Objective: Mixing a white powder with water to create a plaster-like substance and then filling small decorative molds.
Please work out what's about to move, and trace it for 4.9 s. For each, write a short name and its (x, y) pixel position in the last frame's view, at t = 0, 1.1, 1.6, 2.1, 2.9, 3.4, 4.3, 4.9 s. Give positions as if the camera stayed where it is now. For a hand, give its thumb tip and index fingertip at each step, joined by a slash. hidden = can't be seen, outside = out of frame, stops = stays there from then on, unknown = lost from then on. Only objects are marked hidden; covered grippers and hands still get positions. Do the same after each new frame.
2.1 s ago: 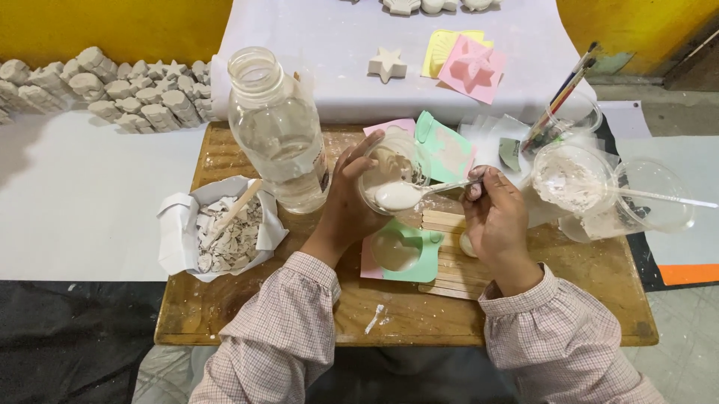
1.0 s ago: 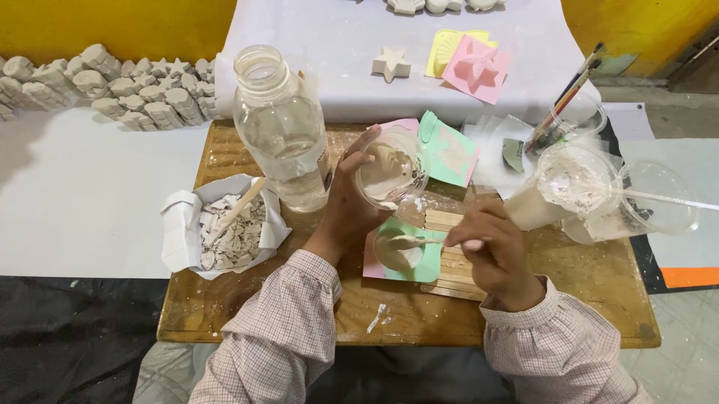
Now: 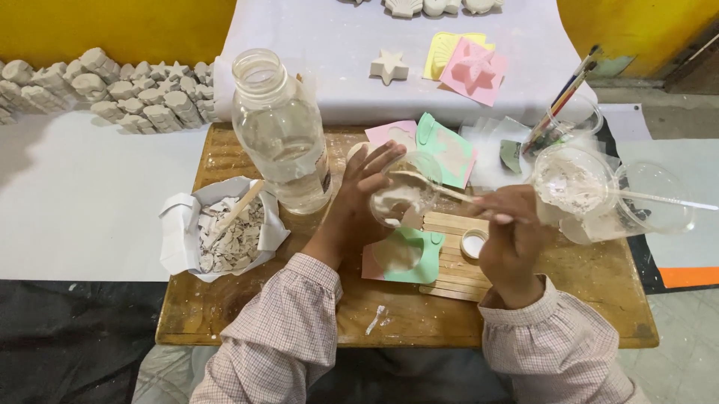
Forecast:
clear plastic cup of plaster mix: (401, 190) (394, 174) (393, 177) (394, 177) (396, 180) (411, 201) stops
plaster-coated plastic spoon: (445, 192) (435, 194) (440, 231) (428, 255) (471, 223) (417, 214) (424, 202) (412, 208)
left hand: (417, 205)/(396, 184) (412, 195)/(381, 173) (409, 189)/(382, 169) (412, 192)/(382, 169) (413, 196)/(386, 174) (420, 207)/(406, 197) (422, 214)/(401, 198) (424, 213)/(401, 198)
right hand: (509, 212)/(483, 208) (494, 178)/(478, 182) (502, 212)/(467, 224) (456, 266)/(436, 263) (549, 230)/(510, 225) (433, 218)/(423, 217) (434, 219)/(427, 213) (431, 216)/(413, 213)

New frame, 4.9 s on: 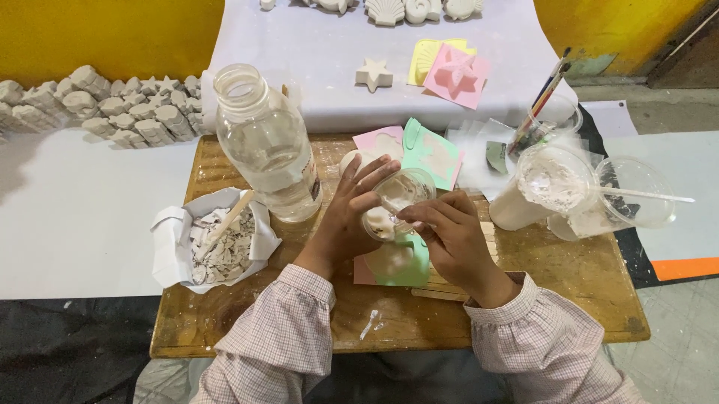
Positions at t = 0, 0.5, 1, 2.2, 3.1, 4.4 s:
clear plastic cup of plaster mix: (397, 203) (385, 181) (378, 178) (378, 177) (369, 182) (391, 199)
plaster-coated plastic spoon: (399, 210) (422, 192) (428, 196) (417, 257) (424, 271) (403, 210)
left hand: (411, 215)/(387, 201) (404, 200)/(377, 174) (399, 193)/(364, 169) (400, 194)/(365, 171) (395, 200)/(347, 181) (409, 211)/(377, 201)
right hand: (417, 217)/(401, 215) (477, 180)/(455, 184) (482, 175)/(465, 181) (429, 265)/(411, 258) (456, 281)/(444, 276) (427, 217)/(412, 212)

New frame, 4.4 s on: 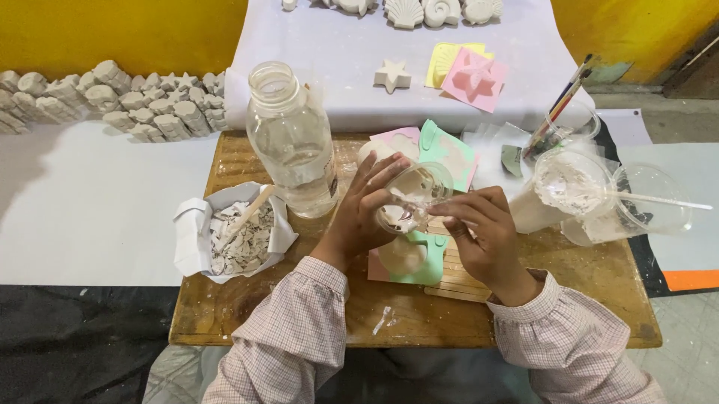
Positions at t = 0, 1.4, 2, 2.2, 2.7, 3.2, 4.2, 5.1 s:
clear plastic cup of plaster mix: (411, 196) (404, 183) (408, 187) (410, 190) (416, 195) (417, 194) (413, 194) (407, 187)
plaster-coated plastic spoon: (422, 208) (438, 256) (474, 223) (465, 238) (469, 243) (472, 248) (468, 254) (451, 263)
left hand: (428, 208)/(398, 197) (419, 196)/(389, 189) (420, 212)/(393, 203) (422, 206)/(401, 203) (422, 210)/(410, 213) (417, 206)/(411, 214) (419, 209)/(401, 206) (414, 192)/(387, 193)
right hand: (446, 215)/(431, 210) (458, 274)/(445, 262) (543, 250)/(515, 239) (526, 272)/(491, 251) (521, 284)/(488, 260) (522, 287)/(492, 265) (518, 301)/(489, 281) (488, 290)/(462, 270)

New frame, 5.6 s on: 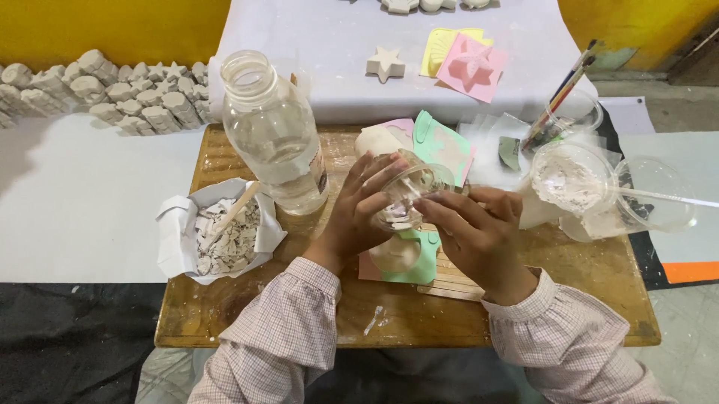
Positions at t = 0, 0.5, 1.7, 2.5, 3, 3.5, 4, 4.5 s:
plaster-coated plastic spoon: (412, 198) (403, 197) (393, 197) (400, 199) (399, 197) (401, 196) (397, 186) (391, 197)
left hand: (421, 201)/(394, 200) (416, 197)/(389, 194) (415, 201)/(382, 194) (415, 200)/(396, 195) (414, 200)/(395, 198) (412, 195)/(390, 193) (406, 191)/(382, 188) (402, 192)/(381, 186)
right hand: (430, 208)/(419, 202) (413, 200)/(409, 195) (403, 194)/(403, 192) (422, 192)/(407, 198) (412, 194)/(407, 194) (419, 196)/(409, 200) (423, 196)/(400, 197) (420, 198)/(393, 202)

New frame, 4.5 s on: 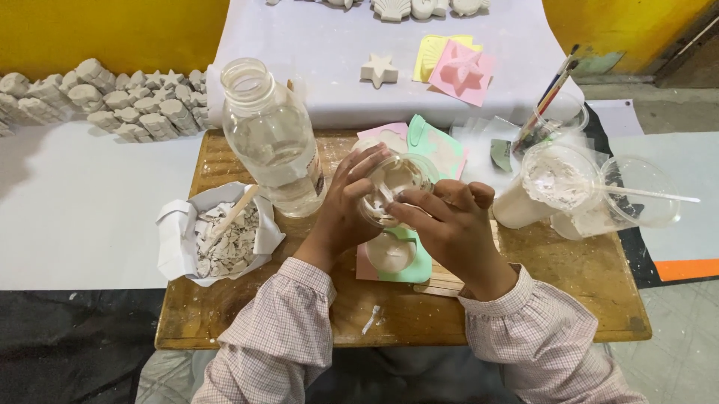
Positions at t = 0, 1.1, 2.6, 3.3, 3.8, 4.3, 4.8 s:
clear plastic cup of plaster mix: (394, 190) (399, 192) (382, 171) stops
plaster-coated plastic spoon: (389, 198) (404, 186) (447, 197) (433, 259) (447, 251) (437, 253) (440, 250)
left hand: (399, 192)/(379, 186) (403, 197)/(390, 193) (402, 187)/(364, 168) stops
right hand: (417, 198)/(390, 202) (413, 193)/(411, 193) (507, 178)/(482, 187) (479, 271)/(464, 273) (488, 278)/(486, 262) (479, 275)/(475, 260) (480, 272)/(472, 256)

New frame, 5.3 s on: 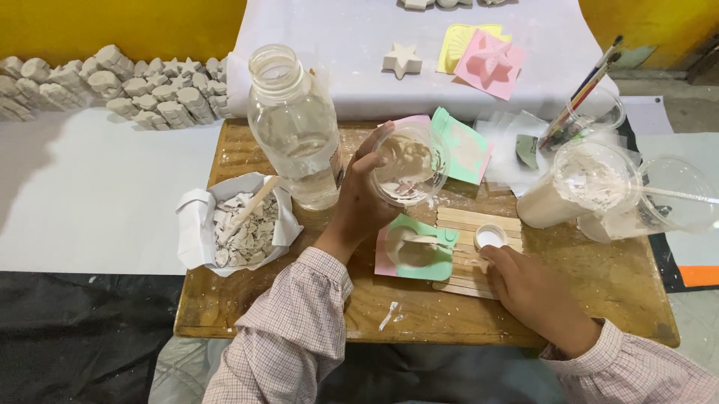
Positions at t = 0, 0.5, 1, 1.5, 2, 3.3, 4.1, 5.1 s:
clear plastic cup of plaster mix: (407, 165) (407, 166) (407, 165) (408, 164) (414, 172) (425, 174) (424, 182) (421, 188)
plaster-coated plastic spoon: (454, 245) (451, 240) (455, 239) (457, 238) (474, 213) (433, 192) (453, 208) (458, 220)
left hand: (421, 188)/(389, 158) (420, 187)/(388, 158) (423, 189)/(388, 160) (422, 187)/(387, 159) (420, 190)/(399, 176) (416, 173)/(403, 175) (400, 191)/(412, 178) (405, 190)/(433, 182)
right hand: (495, 271)/(486, 252) (492, 267)/(484, 249) (495, 268)/(487, 248) (496, 268)/(485, 249) (525, 242)/(512, 228) (458, 215)/(449, 195) (493, 219)/(471, 214) (489, 227)/(469, 211)

